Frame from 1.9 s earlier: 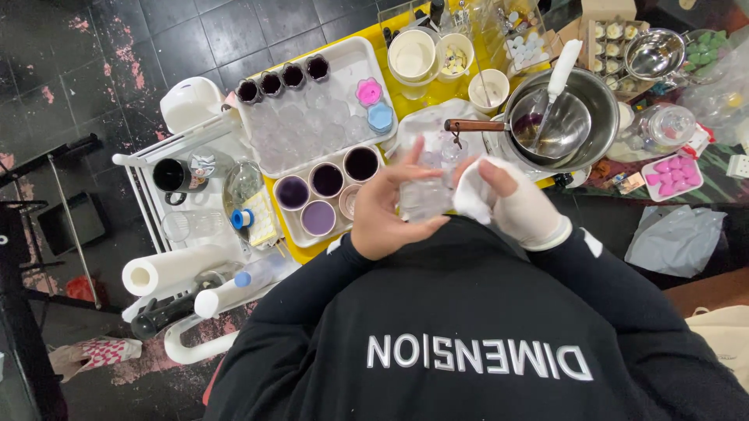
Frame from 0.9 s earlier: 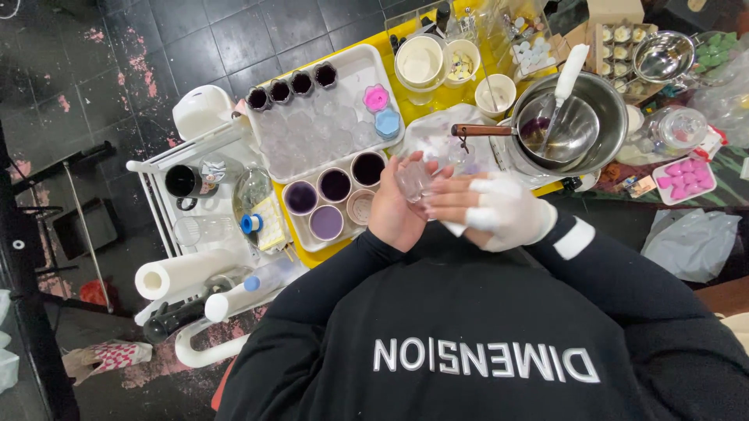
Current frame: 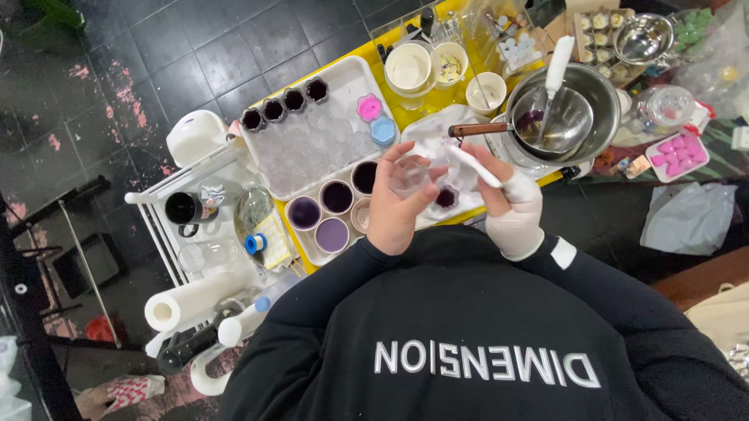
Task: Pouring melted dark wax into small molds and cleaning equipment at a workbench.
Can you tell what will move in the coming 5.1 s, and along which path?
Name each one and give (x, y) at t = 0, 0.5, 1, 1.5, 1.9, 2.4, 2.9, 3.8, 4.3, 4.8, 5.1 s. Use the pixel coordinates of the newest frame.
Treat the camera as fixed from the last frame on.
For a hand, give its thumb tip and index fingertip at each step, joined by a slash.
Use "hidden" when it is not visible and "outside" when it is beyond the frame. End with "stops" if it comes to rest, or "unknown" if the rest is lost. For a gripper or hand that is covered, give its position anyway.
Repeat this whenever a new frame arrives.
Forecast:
white wiping tissue: (474, 166) (423, 206) (442, 198) (479, 214) (516, 209) (518, 209) (509, 213) (504, 217) (486, 181) (458, 189) (474, 192)
small clear plastic mold: (410, 175) (409, 194) (415, 214) (409, 155) (417, 152) (428, 148) (438, 145) stops
small clear plastic mold: hidden hidden hidden hidden hidden hidden hidden hidden (417, 178) (423, 211) (466, 220)
left hand: (429, 185)/(416, 148) (376, 154)/(433, 161) (436, 229)/(421, 163) (412, 171)/(406, 124) (415, 139)/(433, 122) (404, 152)/(426, 134) (368, 154)/(367, 129) (367, 151)/(381, 132) (420, 196)/(404, 172) (447, 224)/(433, 194) (466, 242)/(465, 205)
right hand: (472, 190)/(466, 162) (437, 232)/(406, 215) (441, 202)/(424, 180) (501, 216)/(476, 193) (542, 208)/(519, 186) (543, 207)/(518, 188) (533, 210)/(510, 190) (528, 217)/(509, 195) (492, 196)/(477, 170) (463, 198)/(444, 189) (473, 191)/(448, 198)

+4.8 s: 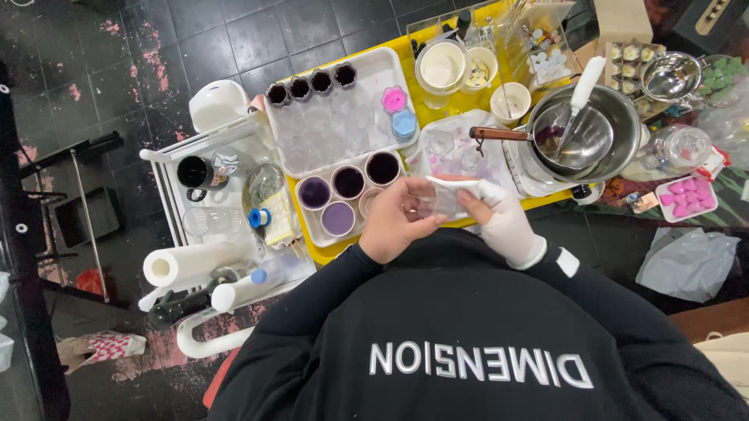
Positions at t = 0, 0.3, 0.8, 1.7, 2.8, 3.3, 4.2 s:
white wiping tissue: (456, 187) (472, 193) (478, 222) (472, 254) (482, 195) (505, 224) (537, 238)
small clear plastic mold: (419, 205) (459, 219) (457, 222) (449, 210) (465, 218) (434, 160) hidden
small steel saucepan with wooden handle: (571, 134) (571, 134) (571, 134) (571, 134) (571, 134) (571, 134) (555, 136)
left hand: (441, 220)/(431, 190) (456, 241)/(460, 203) (456, 243)/(460, 205) (435, 209)/(458, 192) (484, 231)/(470, 200) (447, 170)/(426, 135) (455, 136)/(468, 116)
right hand: (460, 197)/(442, 186) (471, 192)/(446, 196) (474, 194)/(465, 214) (461, 245)/(445, 238) (489, 183)/(459, 177) (527, 210)/(486, 210) (564, 228)/(523, 217)

